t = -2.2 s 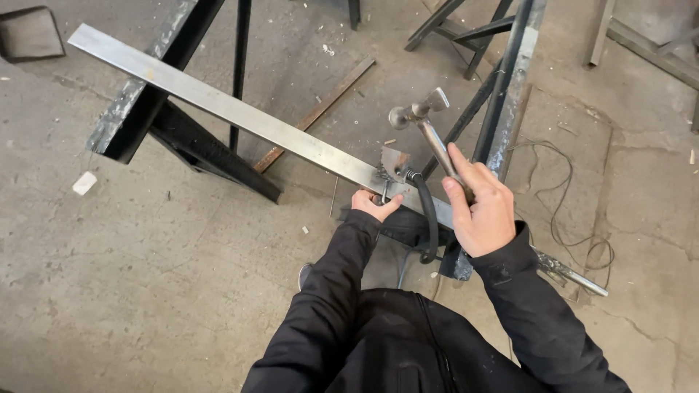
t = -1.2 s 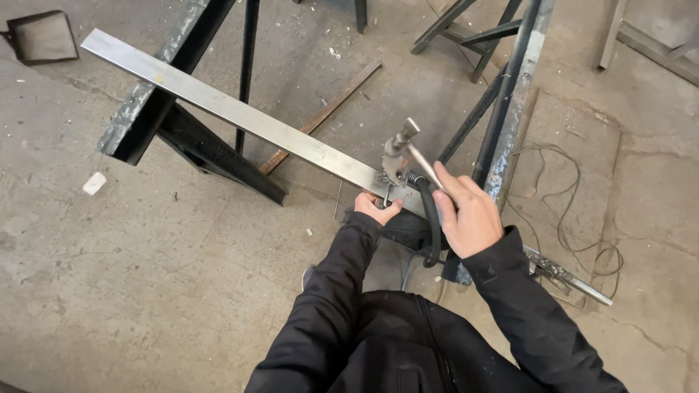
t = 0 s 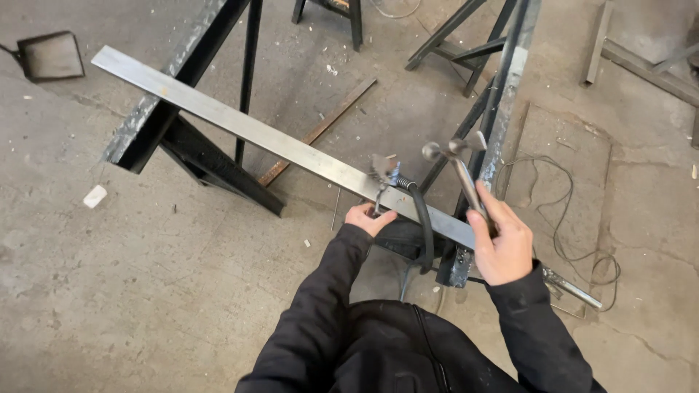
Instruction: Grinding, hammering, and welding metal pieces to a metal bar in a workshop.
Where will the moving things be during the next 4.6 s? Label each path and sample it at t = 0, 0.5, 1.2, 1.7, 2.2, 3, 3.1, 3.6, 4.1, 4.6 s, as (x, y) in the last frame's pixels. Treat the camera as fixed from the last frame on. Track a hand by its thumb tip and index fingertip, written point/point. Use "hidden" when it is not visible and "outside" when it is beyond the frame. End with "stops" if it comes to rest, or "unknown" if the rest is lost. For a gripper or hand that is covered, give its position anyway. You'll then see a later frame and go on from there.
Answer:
ball-peen hammer: (467, 183) (505, 199) (513, 210) (502, 218) (505, 219) (478, 232) (477, 232) (470, 225) (442, 204) (413, 184)
wooden trowel handle with bent metal shank: (376, 209) (433, 154) (548, 91) (583, 83) (392, 198) (370, 193) (368, 189) (375, 206) (373, 214) (374, 216)
small rusty metal plate: (384, 166) (434, 75) outside outside (397, 156) (376, 156) (372, 151) (387, 173) (378, 177) (379, 179)
left hand: (397, 214)/(374, 224) (479, 172)/(441, 175) (595, 136)/(557, 109) (632, 133)/(578, 105) (400, 213)/(396, 201) (369, 200)/(370, 180) (368, 201)/(367, 181) (375, 209)/(370, 187) (383, 211)/(371, 192) (383, 212)/(373, 192)
right hand: (472, 215)/(477, 185) (505, 228)/(515, 202) (508, 240)/(523, 215) (497, 245)/(512, 222) (501, 251)/(514, 229) (482, 263)/(490, 237) (481, 263)/(489, 237) (475, 252)/(479, 226) (449, 224)/(445, 196) (421, 204)/(414, 178)

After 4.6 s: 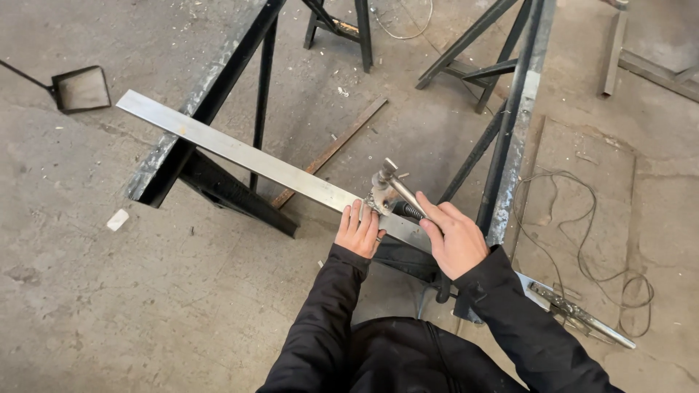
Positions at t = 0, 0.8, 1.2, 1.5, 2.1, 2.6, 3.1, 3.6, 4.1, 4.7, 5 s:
ball-peen hammer: (415, 202) (427, 200) (507, 238) (517, 260) (495, 240) (501, 227) stops
wooden trowel handle with bent metal shank: (378, 234) (378, 231) (373, 221) (375, 241) (363, 252) (335, 260) (309, 253) (325, 200) (320, 201) (343, 208) (328, 226)
small rusty metal plate: (381, 196) (365, 213) (356, 223) (348, 231) (355, 220) (351, 182) (351, 182) (356, 163) (357, 156) (362, 136) (404, 189)
left hand: (387, 229)/(376, 209) (387, 225)/(377, 206) (376, 230)/(370, 214) (383, 246)/(378, 224) (364, 256)/(363, 237) (333, 257)/(331, 240) (310, 253)/(307, 237) (315, 214)/(317, 197) (313, 211)/(312, 207) (335, 221)/(339, 201) (334, 223)/(337, 205)
right hand: (424, 222)/(416, 195) (439, 226)/(434, 197) (502, 266)/(511, 242) (502, 293)/(511, 268) (465, 263)/(497, 237) (517, 238)/(537, 216) (391, 285)/(394, 280) (368, 212)/(366, 202) (354, 195)/(354, 192) (414, 209)/(411, 207) (441, 237)/(440, 237)

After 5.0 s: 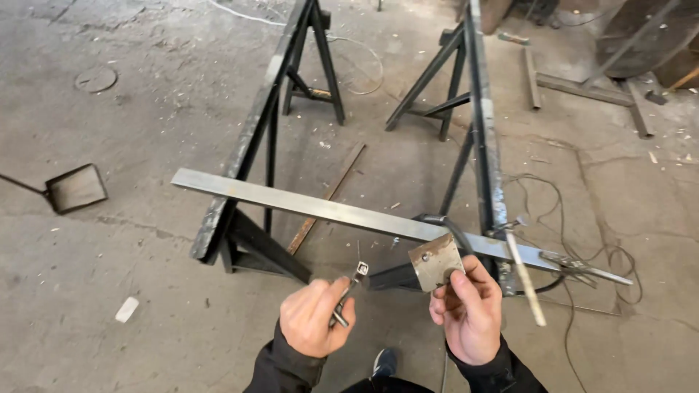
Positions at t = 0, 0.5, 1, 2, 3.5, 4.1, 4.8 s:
wooden trowel handle with bent metal shank: (342, 302) (381, 311) (428, 312) (432, 303) (437, 293) (416, 244) (444, 364)
small rusty metal plate: (437, 262) (509, 289) (555, 289) (535, 295) (544, 289) (566, 305) outside
left hand: (347, 297)/(346, 277) (395, 305)/(393, 289) (440, 311)/(443, 295) (442, 304)/(455, 293) (453, 305)/(461, 302) (420, 248)/(425, 246) (436, 366)/(456, 339)
right hand: (458, 276)/(456, 277) (493, 304)/(493, 305) (527, 316)/(527, 314) (537, 300)/(541, 309) (533, 304)/(543, 296) (550, 334)/(557, 329) (589, 345)/(615, 326)

